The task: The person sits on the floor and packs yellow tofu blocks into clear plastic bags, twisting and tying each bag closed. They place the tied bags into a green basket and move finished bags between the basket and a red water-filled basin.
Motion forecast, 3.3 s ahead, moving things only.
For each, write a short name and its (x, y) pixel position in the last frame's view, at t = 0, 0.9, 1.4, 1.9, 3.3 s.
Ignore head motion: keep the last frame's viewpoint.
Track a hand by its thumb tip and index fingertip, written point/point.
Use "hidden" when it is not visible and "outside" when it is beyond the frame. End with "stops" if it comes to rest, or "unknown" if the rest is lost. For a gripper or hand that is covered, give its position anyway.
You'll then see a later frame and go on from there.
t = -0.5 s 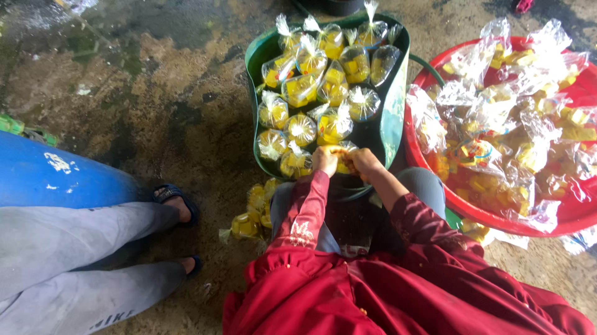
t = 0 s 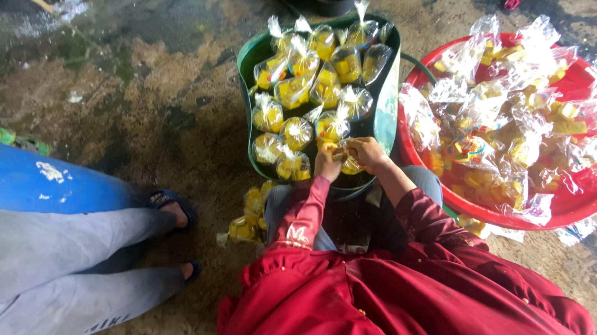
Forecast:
clear bag of yellow tofu: (352, 160) (338, 125) (338, 125) hidden (237, 288)
clear bag of yellow tofu: (332, 127) (323, 87) (322, 92) (318, 117) (206, 274)
left hand: (345, 150)/(341, 146) (323, 112)/(301, 88) (340, 117)/(337, 98) (346, 105)/(352, 95) (204, 264)/(206, 266)
right hand: (346, 148)/(345, 146) (326, 107)/(334, 78) (334, 107)/(335, 101) (338, 115)/(331, 105) (430, 140)/(426, 140)

